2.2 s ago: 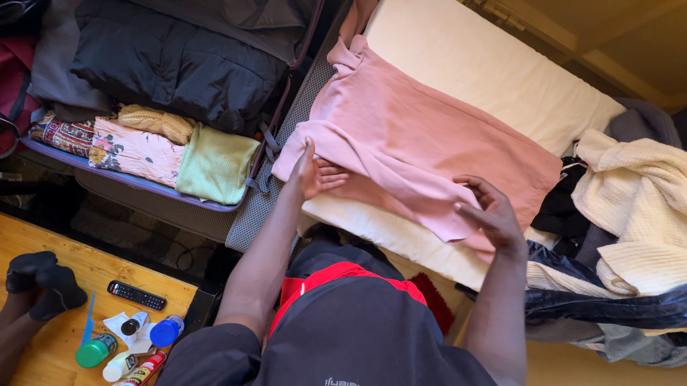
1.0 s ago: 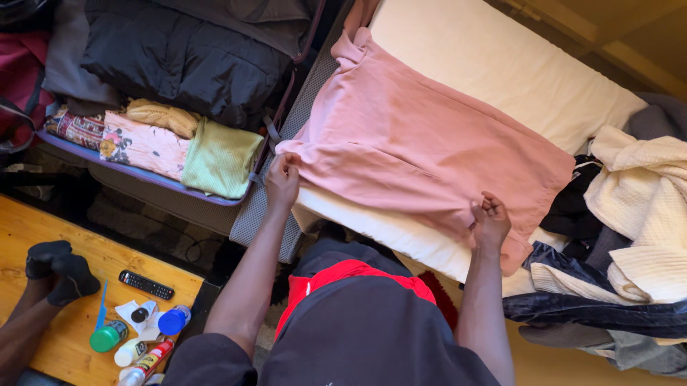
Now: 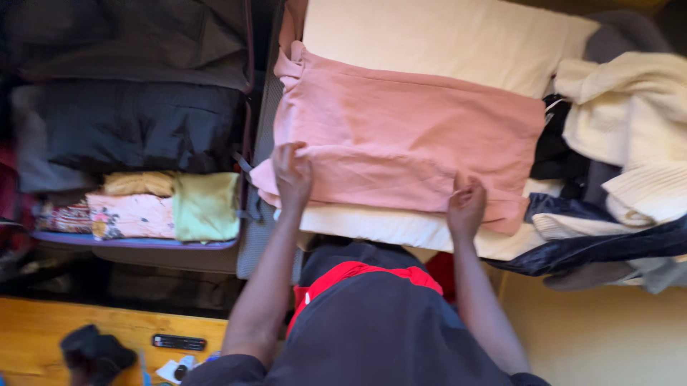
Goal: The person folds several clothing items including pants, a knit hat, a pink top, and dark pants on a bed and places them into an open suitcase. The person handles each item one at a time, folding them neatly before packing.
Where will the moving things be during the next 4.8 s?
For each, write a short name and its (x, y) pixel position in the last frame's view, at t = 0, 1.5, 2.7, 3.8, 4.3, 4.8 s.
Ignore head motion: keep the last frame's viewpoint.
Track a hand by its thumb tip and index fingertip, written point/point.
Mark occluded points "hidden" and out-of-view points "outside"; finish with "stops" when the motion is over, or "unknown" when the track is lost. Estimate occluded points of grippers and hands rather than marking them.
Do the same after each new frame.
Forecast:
pink long-sleeved top: (406, 139) (410, 145) (372, 151) (390, 154) stops
left hand: (305, 160)/(301, 148) (293, 145)/(295, 117) (290, 150)/(282, 140) (246, 135)/(248, 130) (231, 131)/(217, 125) (228, 129)/(214, 122)
right hand: (456, 193)/(469, 177) (521, 165)/(521, 150) (388, 153)/(390, 126) (405, 189)/(398, 182) (407, 223)/(409, 214) (428, 198)/(431, 186)

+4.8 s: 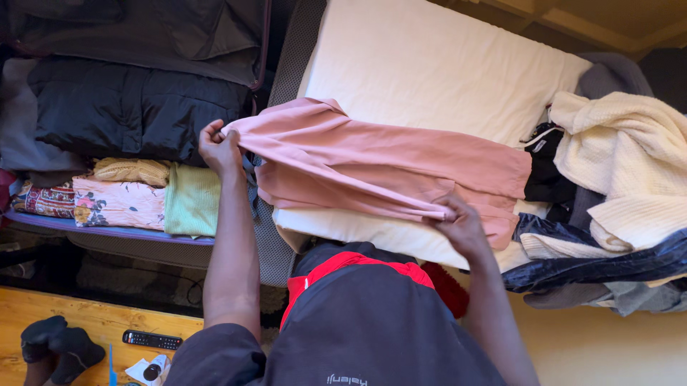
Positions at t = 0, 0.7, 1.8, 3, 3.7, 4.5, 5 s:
pink long-sleeved top: (389, 169) (402, 176) (396, 168) (414, 186) (418, 181) (379, 168) (383, 169)
left hand: (235, 131)/(222, 122) (328, 144)/(336, 130) (358, 174)/(357, 150) (444, 212)/(460, 190) (442, 220)/(456, 194) (396, 177)/(403, 182) (404, 191)/(401, 193)
right hand: (423, 220)/(428, 209) (455, 171)/(471, 156) (445, 183)/(456, 167) (512, 223)/(512, 220) (525, 209)/(529, 198) (472, 211)/(491, 201) (459, 198)/(460, 194)

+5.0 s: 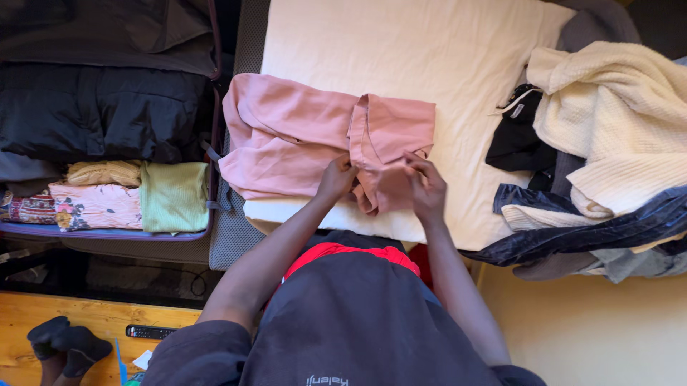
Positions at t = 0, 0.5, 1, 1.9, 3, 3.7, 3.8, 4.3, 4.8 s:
pink long-sleeved top: (331, 145) (330, 140) (318, 141) (316, 139) (343, 158) (338, 160) stops
left hand: (359, 166)/(358, 169) (378, 207)/(356, 179) (329, 172)/(330, 153) (219, 160)/(219, 164) (354, 162)/(360, 157) (369, 150)/(358, 153) (367, 152)/(350, 148) (352, 168)/(356, 159) (367, 158)/(361, 144)
right hand: (409, 168)/(410, 163) (398, 142)/(412, 133) (418, 157)/(430, 150) (401, 158)/(405, 139) (404, 171)/(417, 152) (395, 180)/(406, 153) (382, 171)/(391, 144) (381, 167)/(381, 147) (379, 170)/(372, 163)

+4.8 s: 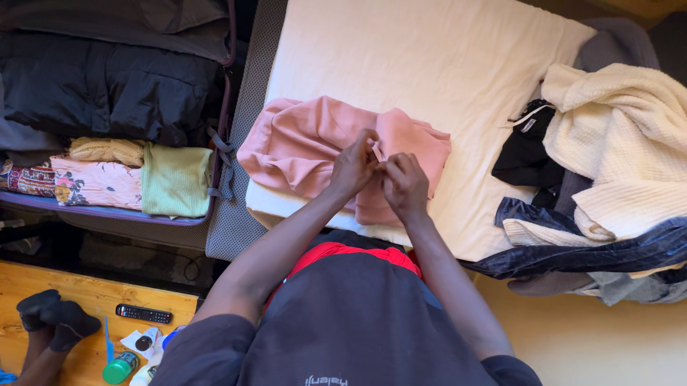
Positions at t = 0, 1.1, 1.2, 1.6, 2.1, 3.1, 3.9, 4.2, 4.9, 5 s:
pink long-sleeved top: (346, 153) (341, 154) (341, 152) (342, 157) (340, 154) (310, 139) (334, 134) (359, 156) (354, 171) (348, 168)
left hand: (376, 159)/(372, 144) (378, 162)/(376, 152) (373, 161)/(374, 152) (333, 145)/(323, 136) (351, 157)/(356, 150) (263, 184)/(247, 169) (293, 111)/(334, 122) (315, 103)/(349, 117) (324, 138)/(320, 124) (305, 132)/(304, 125)
right hand: (388, 172)/(382, 165) (422, 169)/(444, 162) (423, 177)/(441, 168) (423, 174)/(424, 174) (391, 162)/(395, 153) (356, 161)/(366, 152) (359, 176)/(350, 163) (358, 203)/(350, 184) (399, 152)/(408, 140) (398, 150)/(404, 142)

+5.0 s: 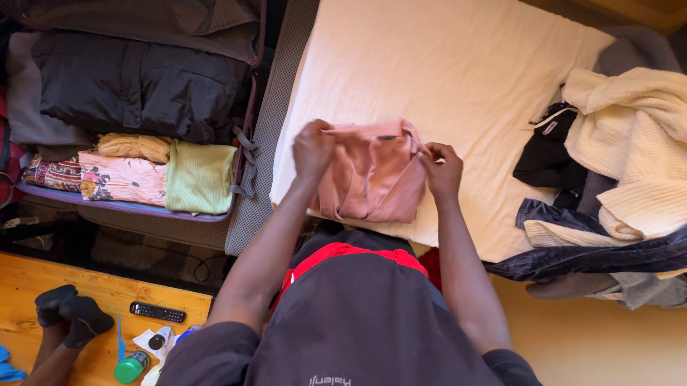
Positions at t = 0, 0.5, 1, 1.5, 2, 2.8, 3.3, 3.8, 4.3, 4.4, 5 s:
pink long-sleeved top: (368, 172) (366, 173) (368, 170) (373, 167) (369, 159) (366, 158) (371, 164) (372, 160) (361, 160) (358, 163) (310, 185)
left hand: (329, 134)/(328, 127) (330, 131)/(326, 117) (326, 130)/(326, 123) (334, 188)/(322, 183) (359, 204)/(359, 175) (304, 162)/(300, 156) (355, 225)/(350, 207) (318, 176)/(293, 157) (312, 160)/(320, 157) (310, 161)/(321, 155) (271, 218)/(257, 198)
right hand: (419, 157)/(425, 149) (404, 169)/(419, 146) (409, 156)/(422, 152) (391, 188)/(396, 179) (359, 196)/(358, 191) (389, 182)/(387, 181) (427, 202)/(434, 196) (404, 193)/(415, 188) (397, 176)/(394, 165) (392, 178)/(389, 165) (341, 197)/(339, 174)

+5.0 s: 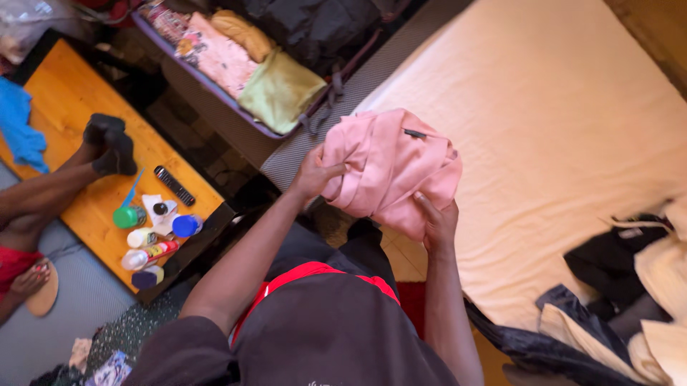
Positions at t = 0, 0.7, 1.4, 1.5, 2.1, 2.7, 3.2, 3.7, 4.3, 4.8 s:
pink long-sleeved top: (391, 169) (291, 62) (287, 67) (296, 64) stops
dark blue velvet pants: (553, 348) (553, 348) (553, 348) (553, 348) (553, 348) (553, 348) (553, 348) outside (553, 252) (587, 38)
left hand: (349, 168)/(349, 145) (251, 48)/(254, 29) (262, 79)/(253, 60) (263, 88)/(248, 66) (332, 197)/(344, 188) (422, 350)/(427, 344) (511, 312)/(508, 309) (562, 327)/(555, 321) outside (640, 164)/(650, 117)
right hand: (417, 194)/(427, 177) (306, 85)/(322, 79) (279, 129)/(300, 108) (276, 129)/(299, 107) (344, 198)/(354, 188) (430, 348)/(433, 338) outside outside outside (502, 276)/(539, 246)

